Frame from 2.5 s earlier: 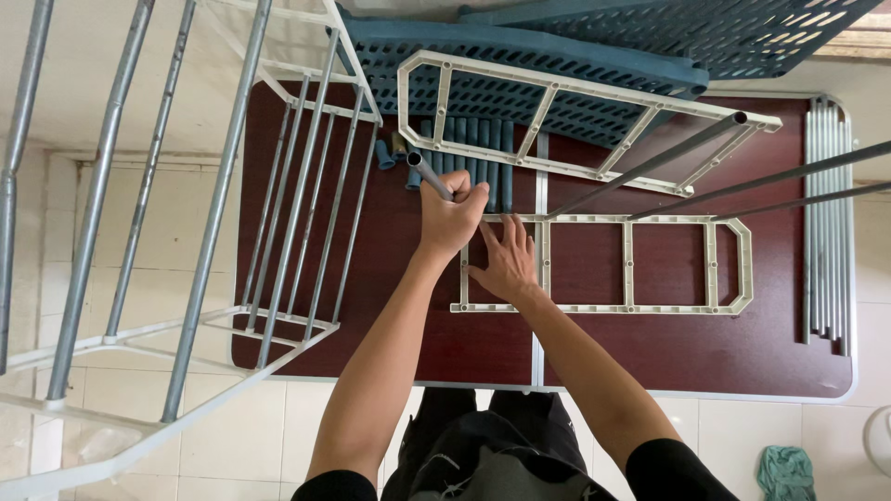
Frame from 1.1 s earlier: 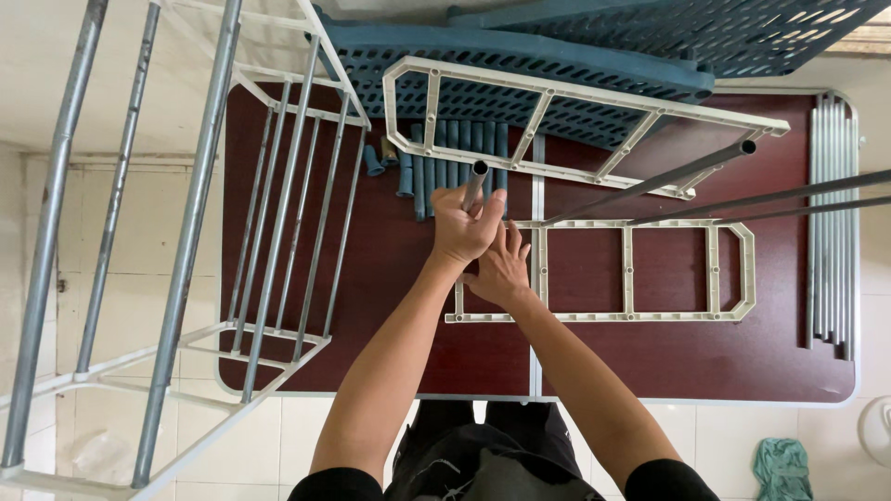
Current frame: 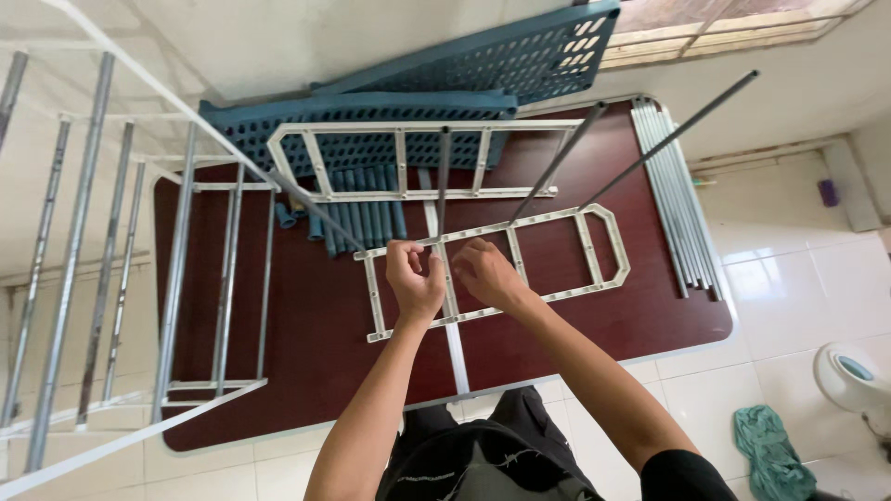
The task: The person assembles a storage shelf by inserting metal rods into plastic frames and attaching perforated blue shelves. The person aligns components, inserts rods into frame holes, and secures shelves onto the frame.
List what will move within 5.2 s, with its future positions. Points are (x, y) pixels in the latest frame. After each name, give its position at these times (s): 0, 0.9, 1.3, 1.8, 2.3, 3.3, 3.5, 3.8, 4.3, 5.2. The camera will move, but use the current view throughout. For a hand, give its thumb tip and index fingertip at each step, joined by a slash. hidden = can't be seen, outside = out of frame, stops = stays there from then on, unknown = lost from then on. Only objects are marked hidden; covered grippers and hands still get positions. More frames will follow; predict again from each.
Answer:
gray metal rod: (660, 205) (660, 205) (651, 199) (647, 200) (664, 160) (397, 251) (353, 302) (285, 322) (301, 306) (312, 300)
left hand: (435, 255)/(420, 254) (664, 247)/(662, 237) (651, 242)/(647, 232) (650, 236)/(636, 226) (662, 215)/(659, 208) (468, 273)/(450, 299) (419, 280)/(406, 319) (355, 289)/(349, 328) (351, 282)/(340, 317) (359, 280)/(344, 311)
right hand: (459, 275)/(455, 264) (687, 243)/(687, 237) (665, 246)/(671, 246) (658, 244)/(661, 250) (637, 260)/(639, 246) (460, 303)/(453, 292) (436, 313)/(432, 298) (409, 332)/(401, 293) (377, 343)/(379, 298) (382, 349)/(377, 302)

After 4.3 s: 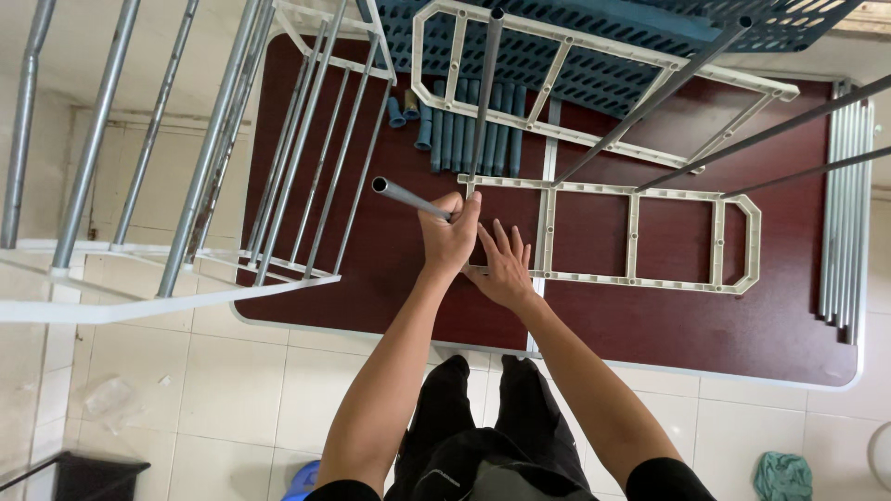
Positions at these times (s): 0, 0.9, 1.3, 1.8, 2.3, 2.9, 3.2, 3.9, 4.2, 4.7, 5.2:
gray metal rod: (419, 203) (430, 201) (461, 181) (479, 181) (476, 174) (458, 195) stops
gray metal rod: (828, 206) (828, 206) (828, 206) (828, 206) (828, 206) (828, 206) (828, 206) (828, 206) (828, 206) (831, 194) (806, 204)
left hand: (477, 195)/(454, 229) (481, 197)/(456, 225) (492, 191)/(466, 217) (501, 190)/(474, 214) (498, 195)/(472, 216) (486, 253)/(480, 251) (583, 249)/(579, 248) (820, 268)/(817, 262) (834, 279)/(834, 268) (824, 270)/(823, 261) (816, 253)/(806, 230)
right hand: (462, 270)/(478, 226) (463, 278)/(472, 230) (464, 278)/(471, 236) (463, 275)/(473, 239) (465, 279)/(473, 238) (518, 260)/(522, 233) (603, 259)/(599, 240) (833, 275)/(827, 270) (842, 281)/(849, 272) (842, 270)/(846, 268) (814, 268)/(810, 273)

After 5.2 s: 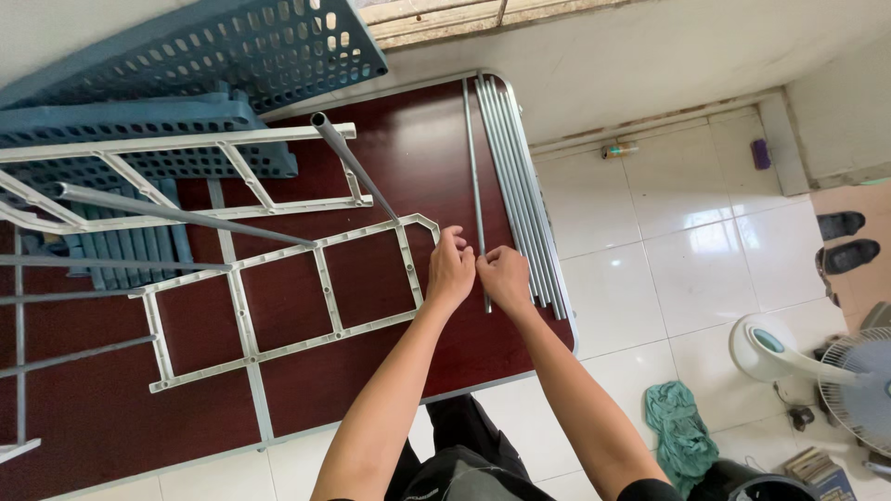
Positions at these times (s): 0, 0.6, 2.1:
gray metal rod: (476, 195) (486, 163) (144, 317)
left hand: (469, 247)/(458, 229) (432, 242)/(437, 233) (182, 326)/(159, 356)
right hand: (481, 257)/(487, 261) (404, 287)/(412, 275) (263, 362)/(252, 322)

